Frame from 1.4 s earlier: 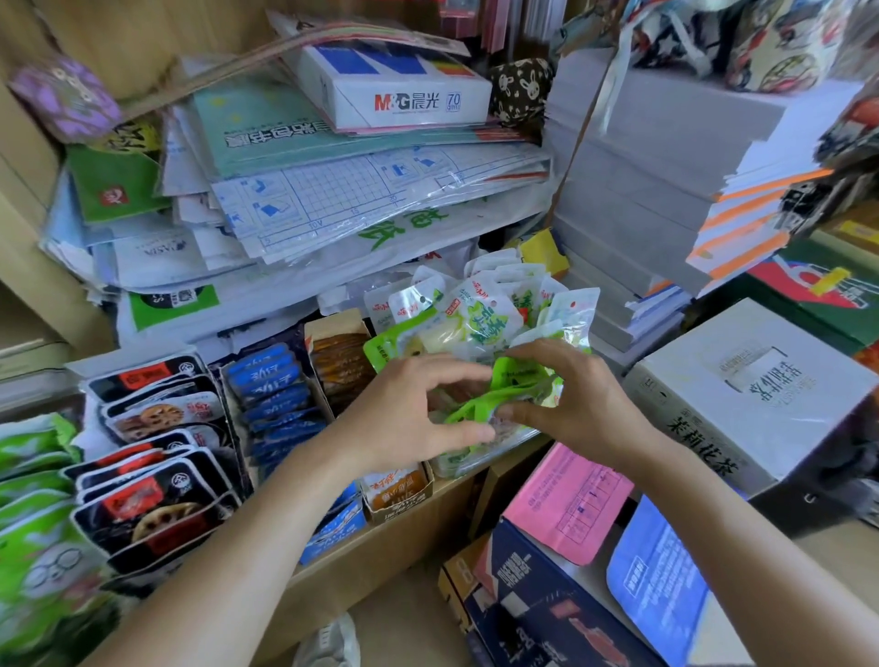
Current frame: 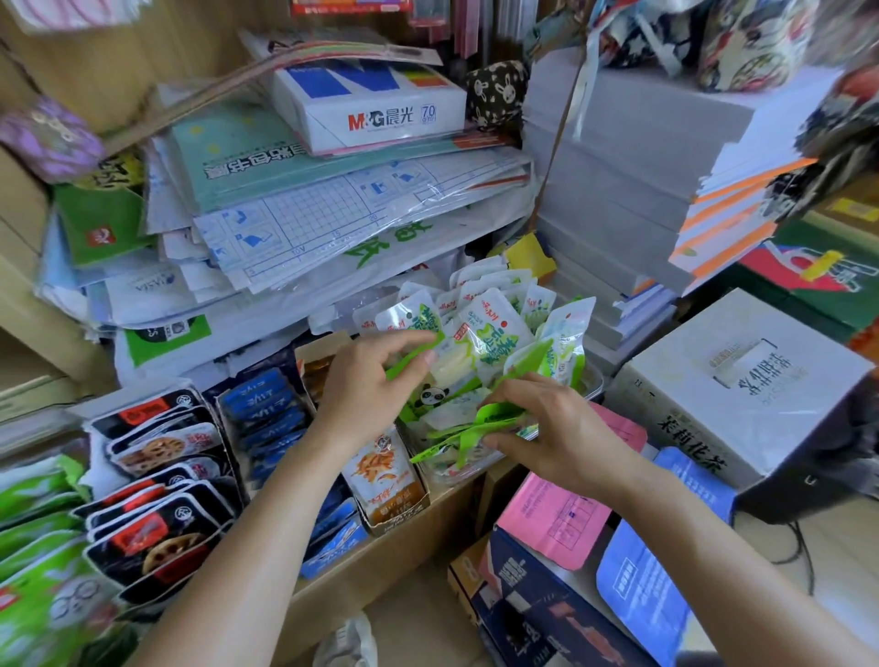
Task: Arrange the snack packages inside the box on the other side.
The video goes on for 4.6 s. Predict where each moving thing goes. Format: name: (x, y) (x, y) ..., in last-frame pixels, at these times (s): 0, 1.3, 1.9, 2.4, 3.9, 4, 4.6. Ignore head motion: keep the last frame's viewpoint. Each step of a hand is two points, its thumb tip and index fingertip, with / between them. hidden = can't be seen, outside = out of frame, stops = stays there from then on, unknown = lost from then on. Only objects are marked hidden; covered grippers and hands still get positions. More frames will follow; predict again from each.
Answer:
pale green snack packet with barcode: hidden (454, 362) (454, 362) (460, 356) (417, 230) (423, 258) (422, 319)
green snack packet: (415, 358) (417, 391) stops
left hand: (436, 355)/(441, 337) (431, 304)/(425, 268) (409, 347)/(407, 333) (462, 373)/(446, 328) (383, 197)/(376, 198) (393, 222)/(387, 224) (395, 295)/(372, 303)

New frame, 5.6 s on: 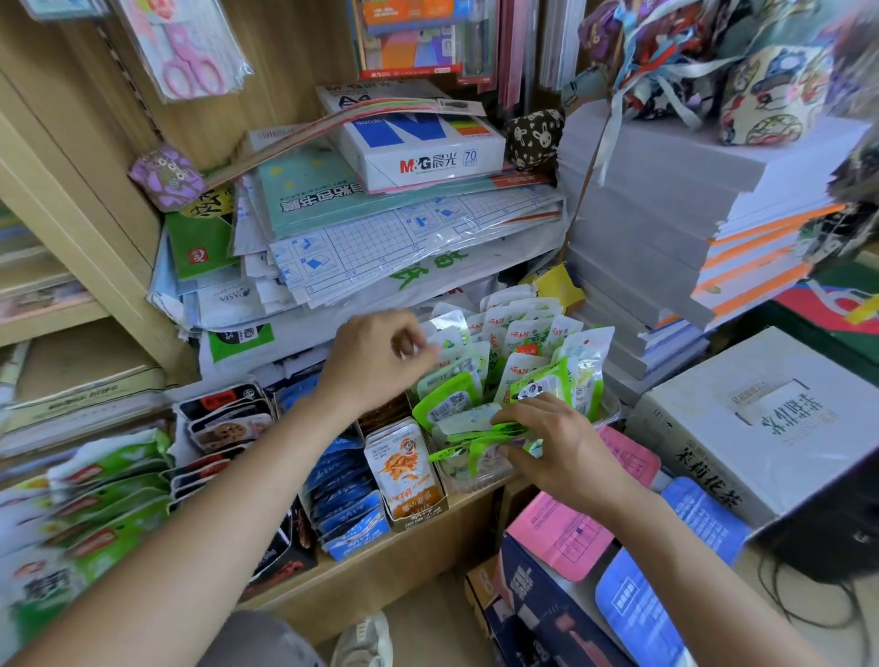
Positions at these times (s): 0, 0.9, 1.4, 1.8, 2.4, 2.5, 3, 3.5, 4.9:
bunch of green snack packets: (477, 446) (485, 461) (487, 460) (481, 458) stops
pale green snack packet with barcode: (453, 369) (469, 361) stops
white and green bamboo shoot packet: (467, 421) (467, 421) (473, 427) (467, 402) (486, 359) (504, 346) (520, 300) (501, 269) (525, 318)
left hand: (438, 350)/(426, 351) (445, 386)/(419, 398) (453, 428)/(446, 419) (453, 377)/(444, 380) (470, 324)/(463, 328) (470, 313)/(469, 319) (503, 286)/(501, 274) (490, 266)/(485, 271) (502, 340)/(504, 331)
right hand: (501, 449)/(494, 420) (530, 472)/(512, 456) (530, 470)/(512, 453) (525, 465)/(510, 450) (492, 394)/(504, 357) (522, 370)/(520, 357) (546, 293)/(538, 287) (550, 358)/(554, 329) (559, 374)/(556, 347)

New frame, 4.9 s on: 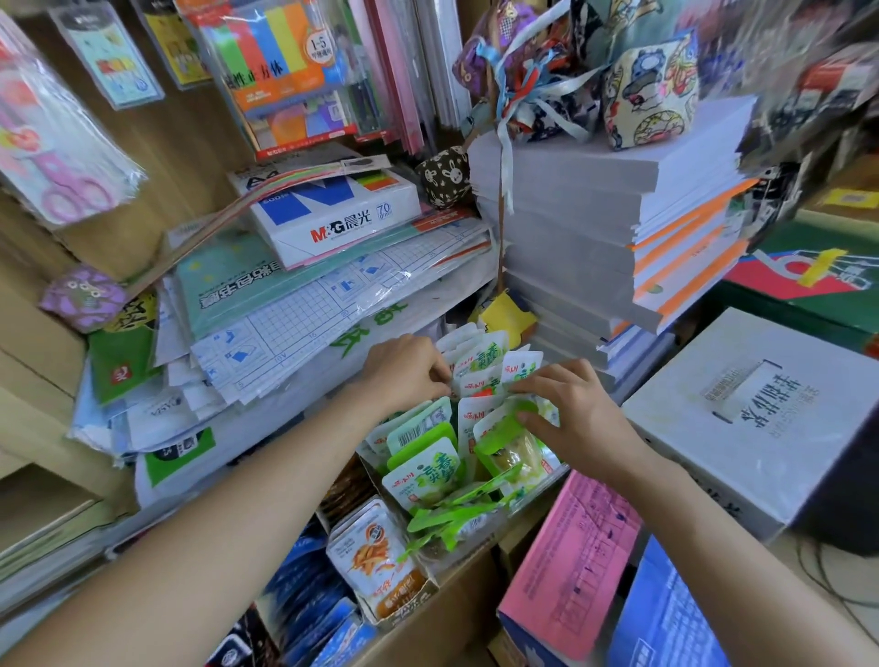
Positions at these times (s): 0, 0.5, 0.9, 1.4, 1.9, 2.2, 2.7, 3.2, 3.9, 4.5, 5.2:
white and green bamboo shoot packet: (474, 360) (441, 343) (442, 316) (478, 348) (482, 363) (485, 357) (485, 357) hidden hidden hidden hidden
green panda snack packet: (511, 447) (513, 449) (513, 450) (512, 446) (510, 444) (510, 444) (541, 432) (549, 425) (551, 439) stops
left hand: (456, 388)/(456, 378) (414, 312)/(410, 316) (408, 283)/(407, 296) (456, 347)/(456, 335) (478, 359)/(474, 355) (478, 408)/(486, 391) (483, 412)/(486, 392) (475, 358)/(475, 358) (494, 404)/(485, 393) (511, 347)/(504, 336) (488, 382)/(474, 372)
right hand: (519, 414)/(510, 385) (517, 412)/(510, 385) (517, 411)/(510, 385) (519, 411)/(513, 383) (529, 397)/(525, 370) (517, 432)/(508, 392) (558, 392)/(562, 388) (549, 398)/(551, 383) (557, 414)/(563, 395) (566, 419)/(566, 405) (559, 420)/(557, 403)

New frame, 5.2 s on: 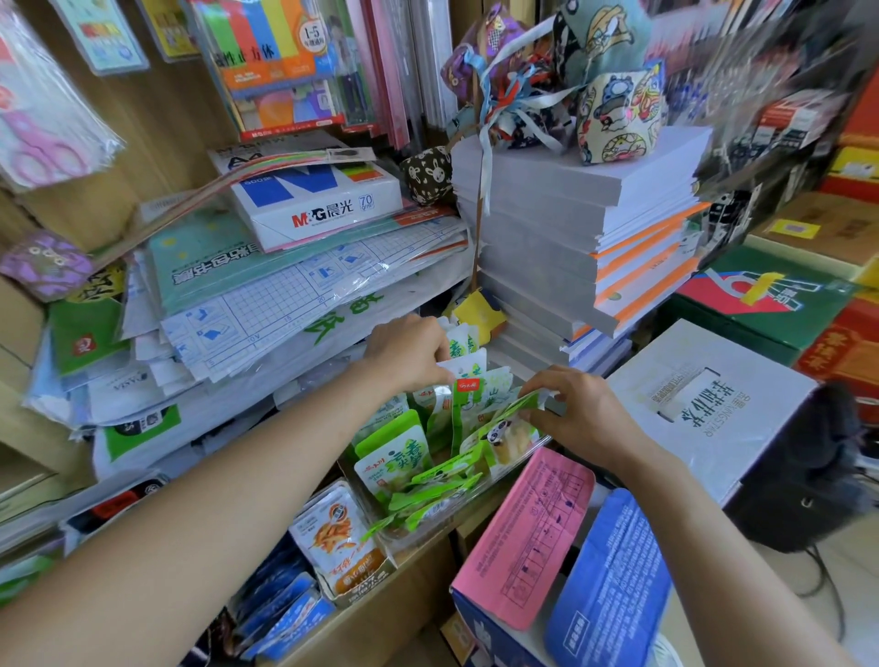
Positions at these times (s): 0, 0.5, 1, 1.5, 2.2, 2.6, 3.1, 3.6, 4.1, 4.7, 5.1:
bunch of green snack packets: (429, 495) (429, 495) (429, 495) (429, 495) (431, 490) (409, 466) (414, 459) (417, 464) (417, 415) stops
green panda snack packet: (508, 435) (505, 428) (507, 415) (517, 411) (501, 424) stops
white and green panda snack packet: hidden hidden hidden hidden hidden hidden hidden (436, 444) (425, 438) (378, 473) (390, 488)
left hand: (456, 374)/(444, 364) (466, 348)/(465, 343) (470, 406)/(466, 403) (501, 415)/(492, 394) (403, 520)/(397, 494) (379, 452)/(370, 466) (361, 455)/(357, 474) (349, 451)/(347, 454) (388, 480)/(376, 489) (364, 442)/(360, 446) (380, 464)/(369, 427)
right hand: (519, 412)/(519, 396) (514, 407)/(515, 375) (541, 393)/(523, 368) (517, 404)/(542, 327) (459, 496)/(457, 447) (413, 437)/(422, 396) (394, 514)/(420, 437) (458, 449)/(446, 448) (484, 435)/(493, 434) (420, 518)/(406, 466) (447, 502)/(440, 471)

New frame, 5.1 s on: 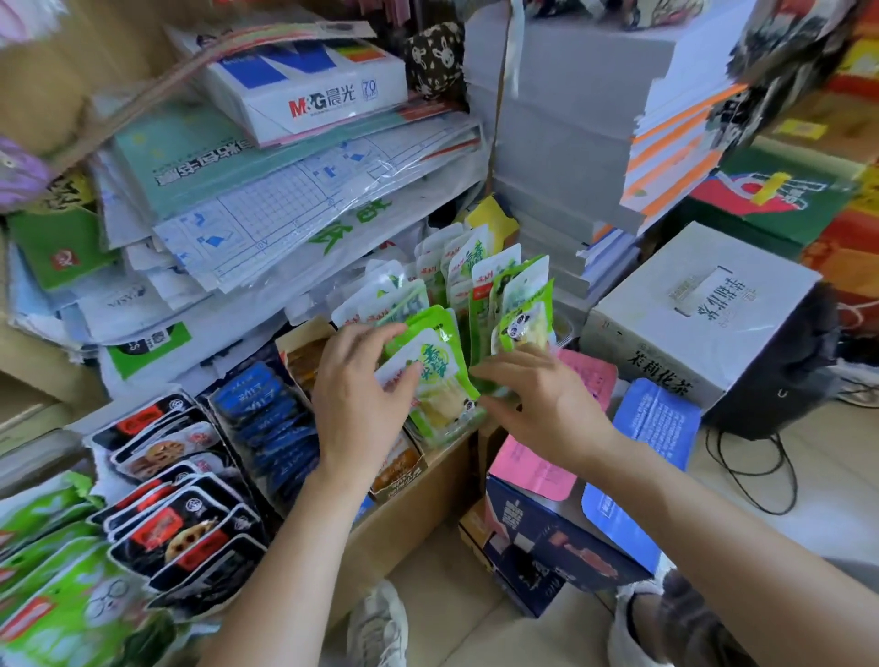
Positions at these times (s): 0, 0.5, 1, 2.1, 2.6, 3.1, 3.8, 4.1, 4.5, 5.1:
green panda snack packet: (526, 326) (497, 311) (514, 322) stops
left hand: (415, 364)/(401, 328) (434, 361)/(412, 320) (421, 350)/(335, 314) (446, 375)/(441, 326) (410, 439)/(413, 403) (400, 511)/(379, 441) outside/(209, 584) outside/(213, 585) outside/(138, 602) (168, 609)/(178, 586)
right hand: (482, 396)/(474, 369) (486, 348)/(478, 288) (432, 369)/(449, 297) (486, 346)/(479, 281) (510, 395)/(492, 366) (438, 454)/(428, 386) (330, 580)/(293, 504) (334, 558)/(286, 495) (330, 603)/(287, 525) (263, 575)/(249, 509)

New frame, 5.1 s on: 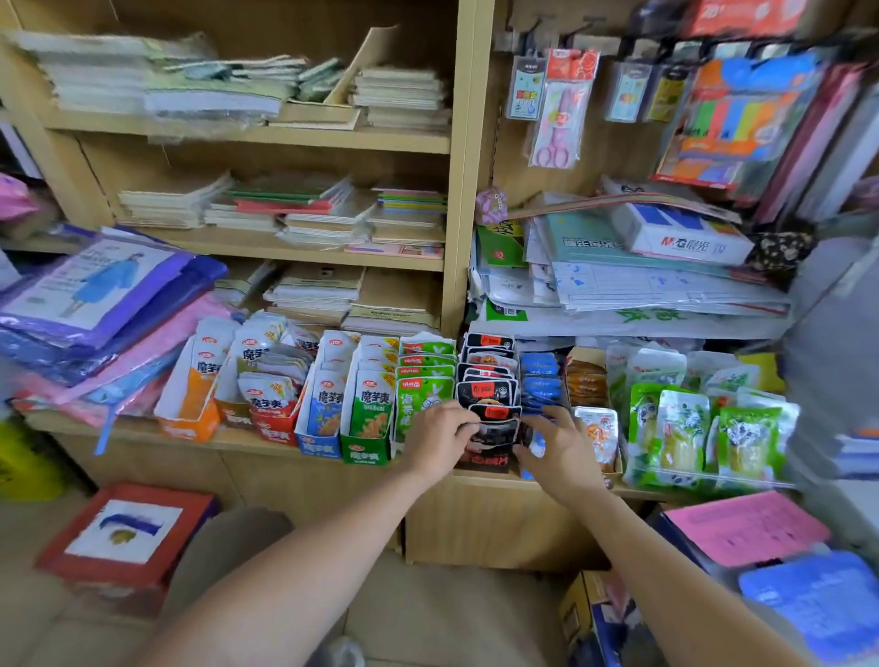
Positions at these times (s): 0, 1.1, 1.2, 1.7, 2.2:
black lotus root snack packet: (493, 432) (504, 404) (512, 401) (498, 398) (491, 414)
left hand: (475, 422)/(480, 418) (453, 464)/(469, 430) (451, 468)/(466, 427) (462, 453)/(470, 430) (489, 396)/(490, 392)
right hand: (516, 445)/(525, 412) (518, 419)/(517, 413) (534, 417)/(526, 410) (524, 416)/(513, 407) (518, 407)/(516, 405)

